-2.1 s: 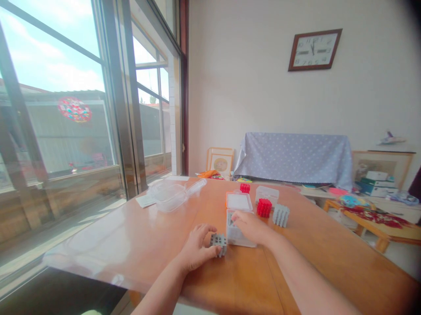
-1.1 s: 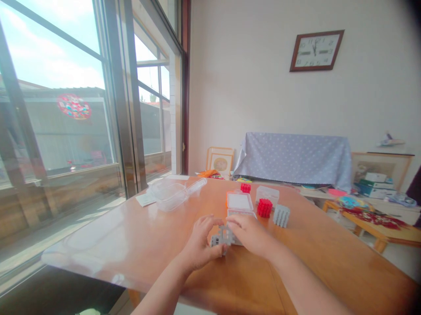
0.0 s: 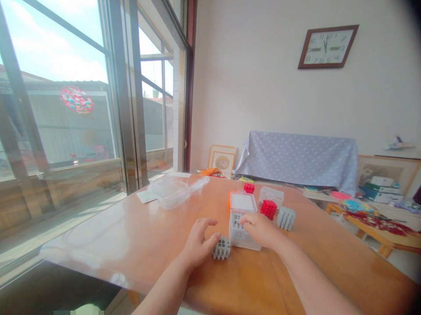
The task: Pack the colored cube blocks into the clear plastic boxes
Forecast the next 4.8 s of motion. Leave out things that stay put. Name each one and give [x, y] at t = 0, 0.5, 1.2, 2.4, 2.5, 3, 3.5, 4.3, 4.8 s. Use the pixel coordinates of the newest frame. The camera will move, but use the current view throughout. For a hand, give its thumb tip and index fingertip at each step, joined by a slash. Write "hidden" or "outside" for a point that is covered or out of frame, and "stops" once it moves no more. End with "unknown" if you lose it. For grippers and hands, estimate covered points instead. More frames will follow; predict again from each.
gray waffle block piece: [222, 244] [221, 244] [236, 234] [252, 220] [252, 220] [252, 220] hidden hidden hidden
left hand: [218, 235]/[217, 225] [222, 254]/[222, 234] [236, 248]/[239, 225] [223, 224]/[220, 217] [223, 225]/[221, 218] [224, 225]/[222, 220] stops
right hand: [245, 224]/[240, 228] [240, 230]/[234, 231] [243, 228]/[233, 225] [262, 227]/[257, 227] [263, 228]/[257, 228] [259, 222]/[254, 223] [240, 215]/[238, 218] [256, 213]/[251, 215] [252, 220]/[255, 216]

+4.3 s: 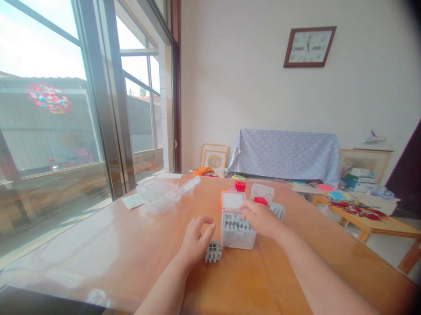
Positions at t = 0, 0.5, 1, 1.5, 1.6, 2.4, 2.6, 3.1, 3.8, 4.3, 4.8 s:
left hand: [213, 226]/[214, 224] [214, 226]/[214, 224] [214, 226]/[214, 224] [214, 226]/[213, 224] [214, 226]/[213, 224] [213, 226]/[213, 224] [213, 226]/[213, 224] [211, 227]/[213, 224] [211, 227]/[212, 224] [208, 228]/[213, 225] [214, 256]/[215, 231]
right hand: [247, 212]/[242, 214] [243, 220]/[246, 215] [243, 222]/[246, 216] [243, 214]/[244, 211] [242, 217]/[243, 214] [244, 223]/[240, 218] [246, 223]/[240, 217] [239, 217]/[235, 221] [251, 223]/[244, 218] [240, 221]/[235, 225] [235, 235]/[228, 237]

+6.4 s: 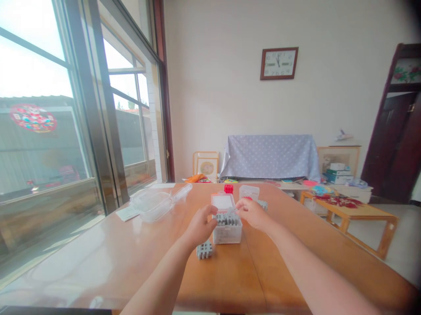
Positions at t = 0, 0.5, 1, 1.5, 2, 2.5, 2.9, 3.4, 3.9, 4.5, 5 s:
gray waffle block piece: [219, 218] [226, 219] [227, 219] [225, 219] hidden hidden hidden hidden hidden hidden hidden
gray waffle block piece: [205, 249] [205, 249] [205, 249] [205, 249] [205, 249] [202, 244] [211, 226] [220, 215] hidden hidden hidden
gray waffle block piece: hidden hidden hidden hidden hidden hidden [203, 250] [203, 250] [203, 250] [203, 250] [215, 230]
left hand: [214, 221]/[218, 213] [221, 225]/[227, 217] [222, 229]/[228, 222] [216, 227]/[222, 219] [202, 261]/[202, 238] [195, 256]/[200, 236] [206, 237]/[207, 215] [200, 234]/[201, 223] [198, 253]/[200, 237] [195, 261]/[198, 249] [208, 240]/[211, 224]
right hand: [238, 213]/[237, 210] [237, 221]/[234, 220] [237, 222]/[237, 227] [238, 222]/[235, 224] [231, 225]/[231, 232] [220, 230]/[218, 234] [215, 220]/[212, 222] [223, 214]/[222, 215] [223, 221]/[219, 225] [224, 218]/[218, 217] [217, 223]/[215, 228]

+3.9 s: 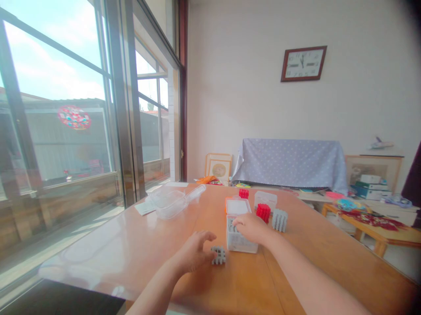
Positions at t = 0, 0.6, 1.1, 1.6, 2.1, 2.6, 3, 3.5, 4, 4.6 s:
gray waffle block piece: [218, 253] [218, 254] [234, 235] [249, 223] hidden hidden hidden hidden hidden hidden
gray waffle block piece: hidden hidden [220, 256] [220, 256] [219, 253] [218, 253] [226, 240] [248, 222] hidden hidden
left hand: [213, 256]/[215, 240] [209, 264]/[212, 252] [225, 245]/[229, 228] [226, 234]/[227, 225] [217, 261]/[218, 244] [215, 262]/[214, 253] [222, 251]/[224, 233] [218, 238]/[220, 229] [215, 258]/[217, 245] [215, 264]/[214, 254]
right hand: [239, 227]/[235, 230] [240, 223]/[234, 222] [235, 227]/[232, 233] [252, 218]/[249, 220] [254, 229]/[250, 234] [254, 226]/[248, 228] [235, 230]/[233, 236] [250, 217]/[245, 217] [252, 225]/[250, 229] [252, 224]/[246, 224]

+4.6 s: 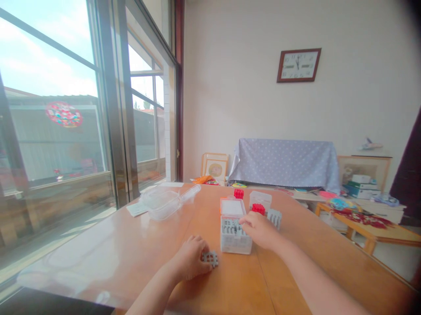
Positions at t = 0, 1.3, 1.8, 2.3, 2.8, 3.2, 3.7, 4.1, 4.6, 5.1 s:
gray waffle block piece: [210, 259] [235, 222] hidden hidden hidden hidden hidden hidden hidden hidden
left hand: [207, 267]/[207, 257] [212, 241]/[212, 233] [212, 242]/[213, 234] [213, 242]/[213, 235] [233, 248]/[233, 231] [232, 240]/[227, 219] [231, 245]/[215, 215] [224, 233]/[213, 214] [225, 234]/[228, 220] [232, 242]/[231, 224]
right hand: [245, 226]/[240, 225] [238, 220]/[233, 220] [235, 227]/[229, 228] [245, 219]/[237, 220] [245, 243]/[241, 232] [251, 225]/[248, 216] [251, 205]/[245, 204] [258, 208]/[245, 211] [247, 231]/[242, 227] [245, 240]/[242, 227]

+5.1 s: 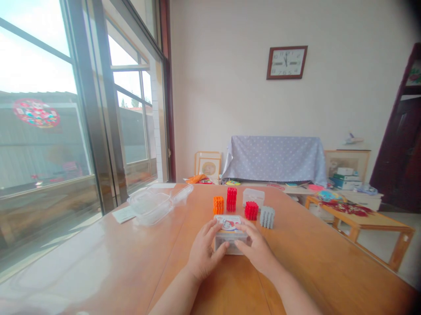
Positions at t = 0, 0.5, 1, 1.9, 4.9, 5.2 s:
clear plastic box with hinged sticker lid: [230, 236] [229, 235] [230, 236] [229, 235] [292, 208] [290, 210]
left hand: [226, 245]/[224, 226] [225, 242]/[224, 226] [224, 242]/[224, 226] [213, 230]/[218, 235] unknown
right hand: [239, 241]/[235, 228] [239, 241]/[235, 227] [239, 241]/[235, 228] [217, 244]/[225, 225] [275, 206]/[274, 198] [249, 219]/[244, 214]

